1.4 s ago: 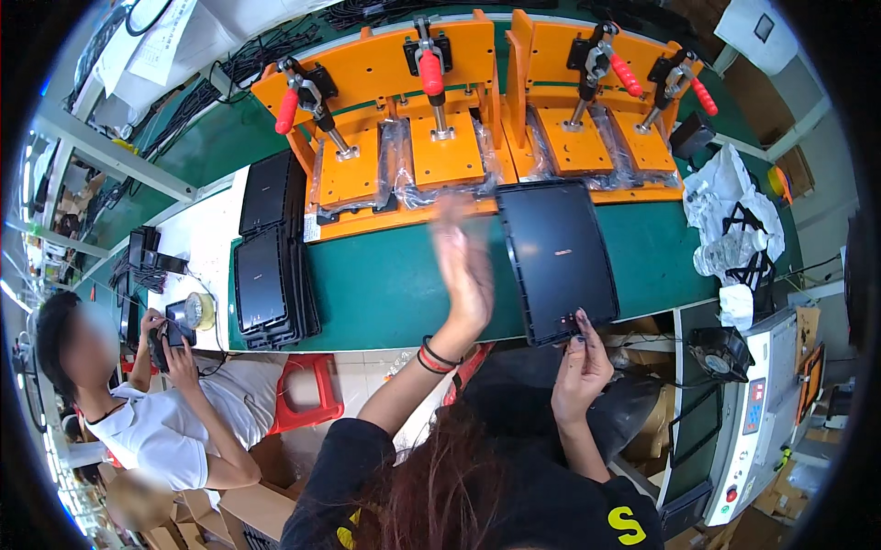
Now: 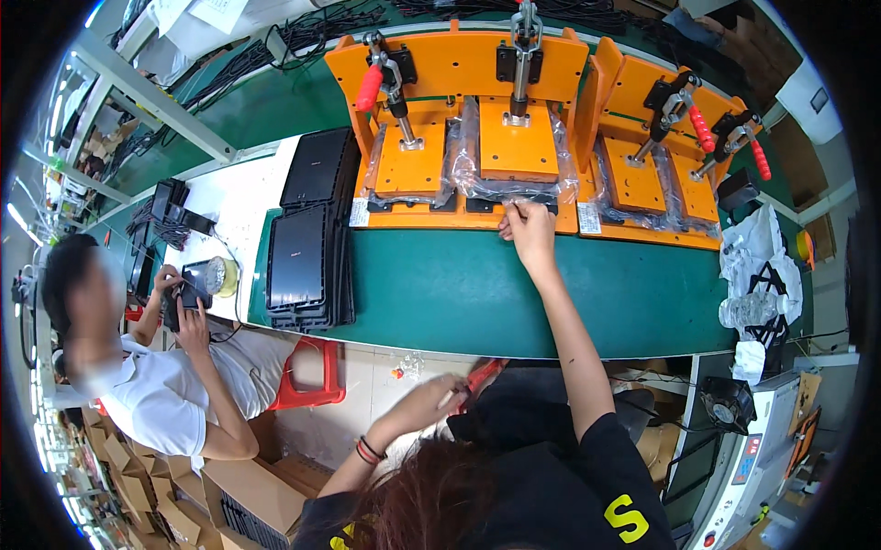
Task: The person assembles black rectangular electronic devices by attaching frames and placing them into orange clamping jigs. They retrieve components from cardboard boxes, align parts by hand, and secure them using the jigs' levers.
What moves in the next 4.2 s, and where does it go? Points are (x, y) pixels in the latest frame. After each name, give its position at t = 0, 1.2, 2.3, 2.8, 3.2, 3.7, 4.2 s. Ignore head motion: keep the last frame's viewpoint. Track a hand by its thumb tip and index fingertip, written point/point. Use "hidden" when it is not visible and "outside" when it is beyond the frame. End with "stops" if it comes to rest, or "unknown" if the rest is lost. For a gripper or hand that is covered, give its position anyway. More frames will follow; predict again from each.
black tablet casing: hidden (533, 195) (524, 253) (536, 306) stops
red-handled toggle clamp lever: (526, 16) (526, 16) (526, 16) (526, 16) (526, 16) (519, 65) (526, 80)
left hand: (464, 397)/(466, 387) (467, 163)/(488, 155) (451, 142)/(476, 148) (482, 97)/(456, 74) outside (576, 110)/(553, 108) (432, 260)/(447, 254)
right hand: (507, 204)/(502, 213) (526, 193)/(522, 202) (537, 314)/(533, 321) (532, 368)/(531, 364) (542, 369)/(538, 365) (519, 377)/(515, 374) (501, 397)/(491, 382)

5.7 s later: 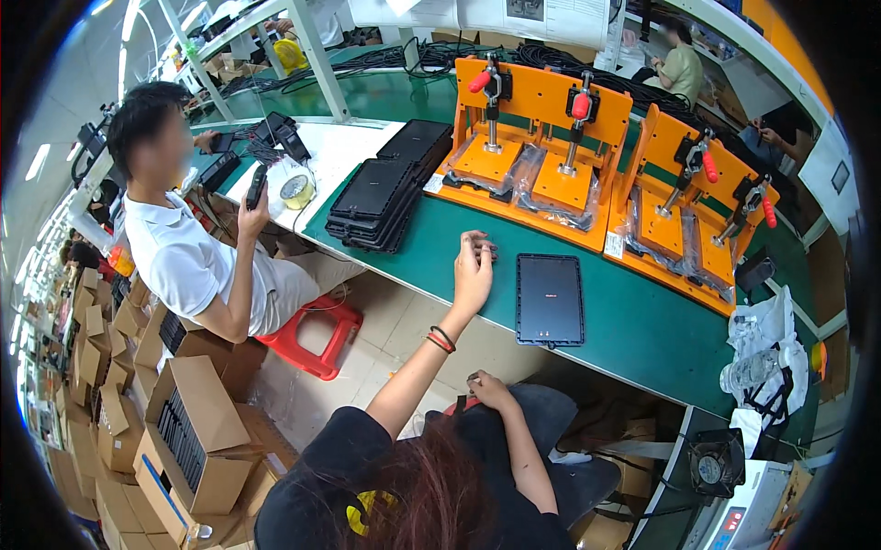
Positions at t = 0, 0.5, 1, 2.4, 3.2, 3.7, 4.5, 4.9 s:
left hand: (485, 244)/(484, 237) (487, 240)/(491, 241) (486, 241)/(490, 242) (493, 250)/(497, 255) (584, 436)/(600, 448) (649, 513)/(656, 518) outside unknown
right hand: (470, 380)/(471, 378) (472, 380)/(474, 378) (474, 379)/(475, 377) (474, 380)/(474, 379) (542, 365)/(552, 356) outside outside outside

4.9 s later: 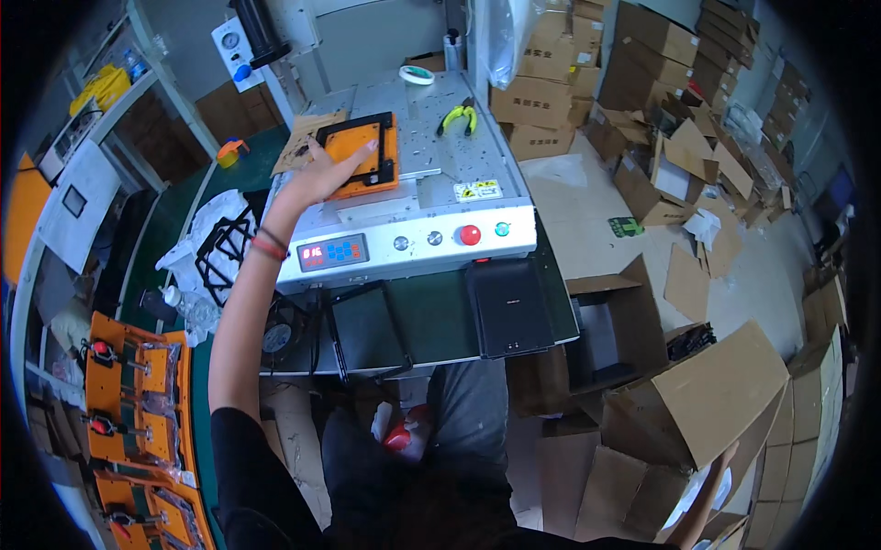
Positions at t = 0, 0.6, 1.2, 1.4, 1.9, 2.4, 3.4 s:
black rectangular plastic frame: (352, 151) (283, 158) (215, 429) (223, 435) (218, 430) stops
black rectangular plastic frame: hidden (771, 384) (397, 147) (367, 146) (351, 163) (347, 154) (369, 153)
left hand: (367, 155)/(300, 140) (256, 181)/(251, 137) (241, 439)/(186, 432) (250, 443)/(198, 436) (188, 519)/(159, 525) (174, 528)/outside unknown
right hand: (719, 443)/(721, 441) (805, 376)/(811, 357) (364, 106)/(365, 104) (327, 128)/(333, 122) (349, 196)/(351, 171) (376, 174)/(367, 163) (401, 164)/(395, 153)

